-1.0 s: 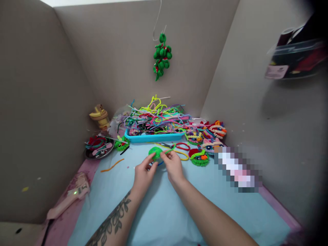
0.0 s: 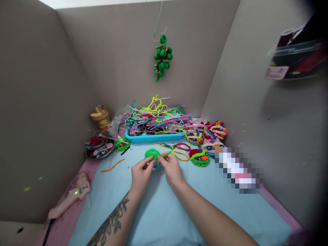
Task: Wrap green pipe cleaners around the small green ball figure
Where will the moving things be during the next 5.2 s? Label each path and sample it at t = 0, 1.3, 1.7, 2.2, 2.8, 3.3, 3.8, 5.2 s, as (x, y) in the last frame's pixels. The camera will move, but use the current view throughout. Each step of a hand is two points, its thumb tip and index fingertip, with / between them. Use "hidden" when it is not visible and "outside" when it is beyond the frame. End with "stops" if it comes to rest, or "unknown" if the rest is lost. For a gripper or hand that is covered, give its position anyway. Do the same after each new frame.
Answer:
green woven pipe-cleaner ball figure with blue rim: (152, 156) (148, 154) (146, 156) (152, 157) (150, 154) (149, 153) (147, 151) (153, 153)
left hand: (154, 161)/(153, 158) (147, 156)/(146, 153) (147, 156)/(146, 154) (151, 157)/(150, 154) (150, 159)/(149, 155) (150, 160)/(150, 155) (148, 158)/(147, 154) (155, 160)/(153, 157)
right hand: (159, 156)/(161, 156) (167, 155)/(163, 152) (165, 156)/(162, 153) (163, 157)/(160, 155) (152, 166)/(158, 151) (157, 160)/(162, 151) (150, 168)/(150, 169) (158, 157)/(159, 158)

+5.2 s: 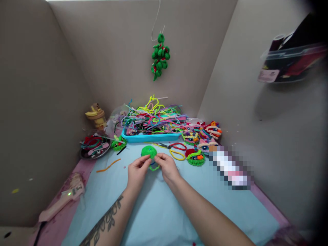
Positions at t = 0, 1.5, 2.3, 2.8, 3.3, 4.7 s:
left hand: (151, 160)/(150, 156) (149, 158)/(149, 155) (149, 158)/(144, 152) (150, 158)/(146, 153) (153, 161)/(150, 155) (149, 158)/(147, 155)
right hand: (154, 157)/(155, 158) (157, 154)/(158, 153) (159, 153)/(159, 152) (160, 152)/(162, 157) (159, 153)/(158, 158) (162, 154)/(163, 153)

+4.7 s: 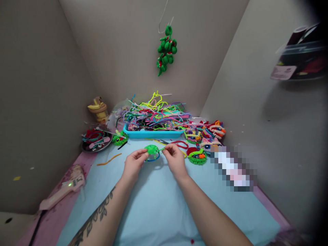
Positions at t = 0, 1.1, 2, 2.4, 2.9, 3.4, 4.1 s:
green woven pipe-cleaner ball figure with blue rim: (152, 152) (155, 152) (149, 149) (147, 148) (146, 147) (148, 148) (151, 150)

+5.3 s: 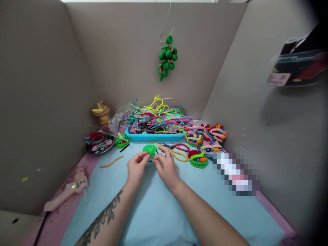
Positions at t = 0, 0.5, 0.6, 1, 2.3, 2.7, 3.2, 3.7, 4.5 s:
green woven pipe-cleaner ball figure with blue rim: (150, 151) (148, 151) (147, 150) (153, 152) (157, 155) (157, 155) (160, 153) (154, 154) (153, 153)
left hand: (149, 155)/(148, 153) (147, 154)/(145, 152) (146, 153)/(144, 151) (153, 157)/(151, 155) (155, 160)/(153, 158) (156, 161)/(154, 159) (154, 158)/(150, 157) (152, 156)/(151, 153) (153, 156)/(151, 154)
right hand: (156, 159)/(154, 160) (163, 155)/(162, 151) (157, 158)/(156, 156) (159, 154)/(158, 156) (167, 150)/(168, 152) (165, 149)/(167, 152) (167, 150)/(172, 147) (161, 154)/(160, 153) (158, 155)/(159, 156)

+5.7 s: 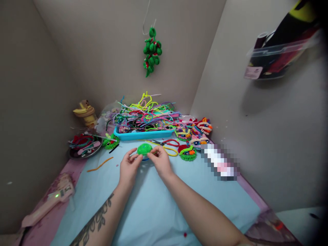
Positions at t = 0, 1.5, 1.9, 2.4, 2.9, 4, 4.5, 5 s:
green woven pipe-cleaner ball figure with blue rim: (145, 150) (141, 153) (141, 152) (142, 153) (137, 151) (139, 150) (141, 150) (143, 152)
left hand: (143, 155)/(137, 149) (141, 158)/(140, 152) (140, 158)/(140, 153) (142, 158)/(141, 153) (139, 156)/(137, 152) (141, 156)/(139, 151) (145, 157)/(144, 153) (143, 156)/(142, 152)
right hand: (149, 153)/(152, 153) (147, 156)/(150, 155) (147, 156)/(150, 156) (146, 157)/(150, 157) (148, 156)/(147, 157) (147, 154)/(147, 152) (148, 153)/(148, 152) (146, 155)/(143, 153)

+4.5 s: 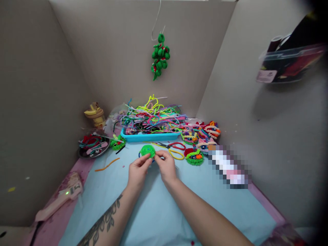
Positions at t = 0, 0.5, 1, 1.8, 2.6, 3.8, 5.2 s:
left hand: (152, 159)/(150, 154) (150, 158)/(148, 154) (148, 159)/(149, 154) (151, 160)/(151, 157) (150, 159)/(146, 153) (149, 157)/(145, 151) (150, 159)/(145, 148)
right hand: (155, 155)/(155, 154) (152, 157)/(149, 155) (152, 160)/(153, 157) (155, 156)/(158, 158) (157, 154)/(158, 156) (157, 154)/(158, 157) (153, 158)/(153, 160)

